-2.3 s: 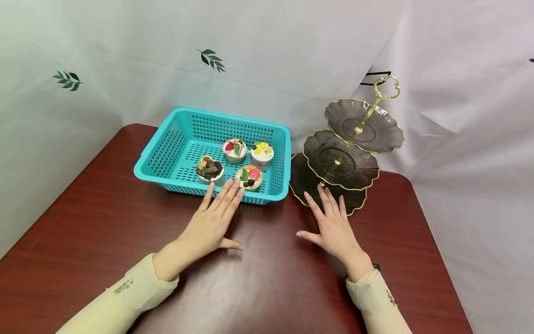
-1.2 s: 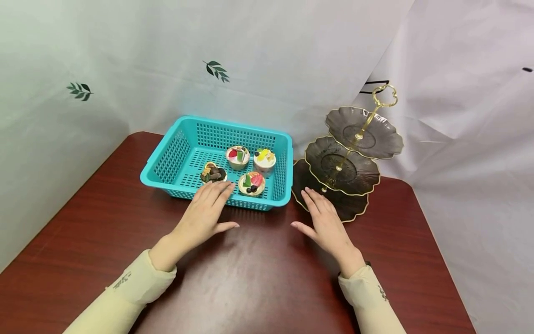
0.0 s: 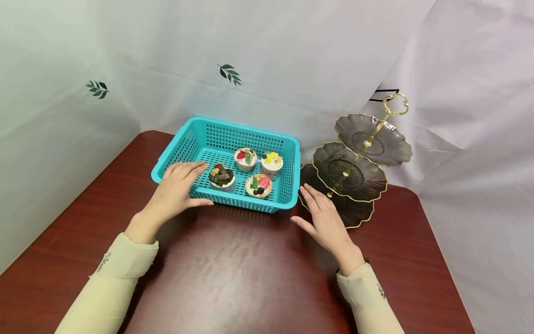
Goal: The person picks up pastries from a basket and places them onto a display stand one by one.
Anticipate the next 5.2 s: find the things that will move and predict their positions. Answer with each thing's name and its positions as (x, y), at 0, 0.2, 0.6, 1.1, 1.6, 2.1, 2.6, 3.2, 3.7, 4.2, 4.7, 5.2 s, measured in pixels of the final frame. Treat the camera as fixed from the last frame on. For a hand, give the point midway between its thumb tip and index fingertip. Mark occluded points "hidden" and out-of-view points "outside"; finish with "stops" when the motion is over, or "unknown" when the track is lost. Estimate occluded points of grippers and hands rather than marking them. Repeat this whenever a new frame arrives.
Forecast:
left hand: (203, 185) (195, 182) (183, 177) (172, 173) stops
right hand: (293, 204) (291, 203) (289, 200) (284, 194) (270, 183) (261, 181) (257, 183) (252, 181) (252, 184) (252, 186) (253, 183) (258, 188)

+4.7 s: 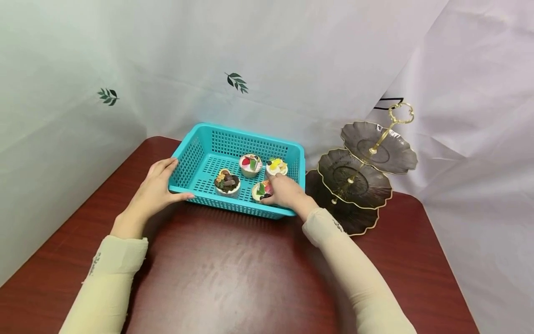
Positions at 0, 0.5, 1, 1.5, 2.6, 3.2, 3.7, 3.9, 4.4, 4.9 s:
strawberry and blueberry cupcake in tan cup: (264, 192) (267, 189) (276, 186) (282, 184) (314, 169) (354, 143) (368, 137) (371, 138) (373, 142) (375, 142)
right hand: (258, 188) (263, 193) (271, 189) (279, 186) (311, 168) (354, 141) (370, 134) (372, 135) (375, 139) (375, 139)

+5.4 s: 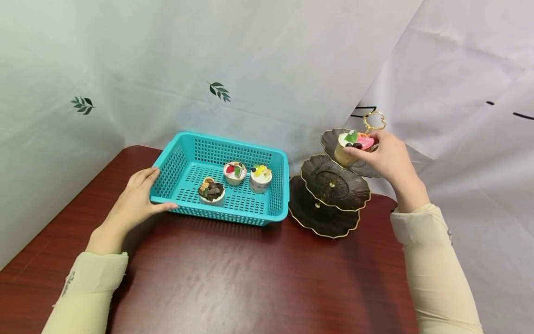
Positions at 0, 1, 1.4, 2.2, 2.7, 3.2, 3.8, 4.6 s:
right hand: (355, 145) (355, 147) (356, 145) (366, 136) (359, 137) (330, 154) (288, 179) (269, 179)

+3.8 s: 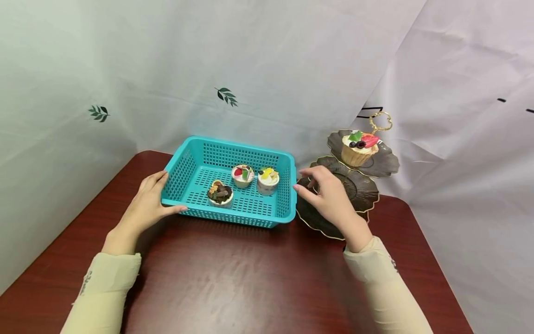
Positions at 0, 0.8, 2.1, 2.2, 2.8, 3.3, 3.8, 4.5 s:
right hand: (295, 180) (276, 181) (266, 177) (265, 176) (264, 176) (262, 179) stops

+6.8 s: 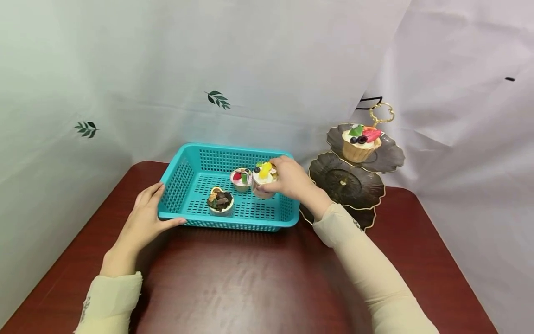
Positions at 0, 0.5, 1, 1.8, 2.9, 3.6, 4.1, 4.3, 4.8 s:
pink dessert cup with yellow fruit topping: (266, 179) (273, 181) (284, 184) (294, 184) (325, 188) (354, 179) (375, 165) (383, 159) (398, 148)
right hand: (260, 175) (267, 179) (280, 180) (291, 181) (325, 183) (358, 173) (378, 161) (386, 156) (405, 141)

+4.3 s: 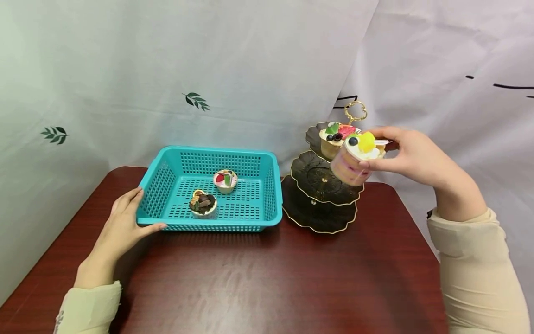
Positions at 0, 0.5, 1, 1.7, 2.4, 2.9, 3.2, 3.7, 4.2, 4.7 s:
pink dessert cup with yellow fruit topping: (357, 157) (372, 145) (378, 139) (374, 136) (368, 136) stops
right hand: (359, 153) (378, 138) (383, 133) (374, 129) (368, 129) (365, 127) (367, 127) (370, 126) (373, 128) (376, 130)

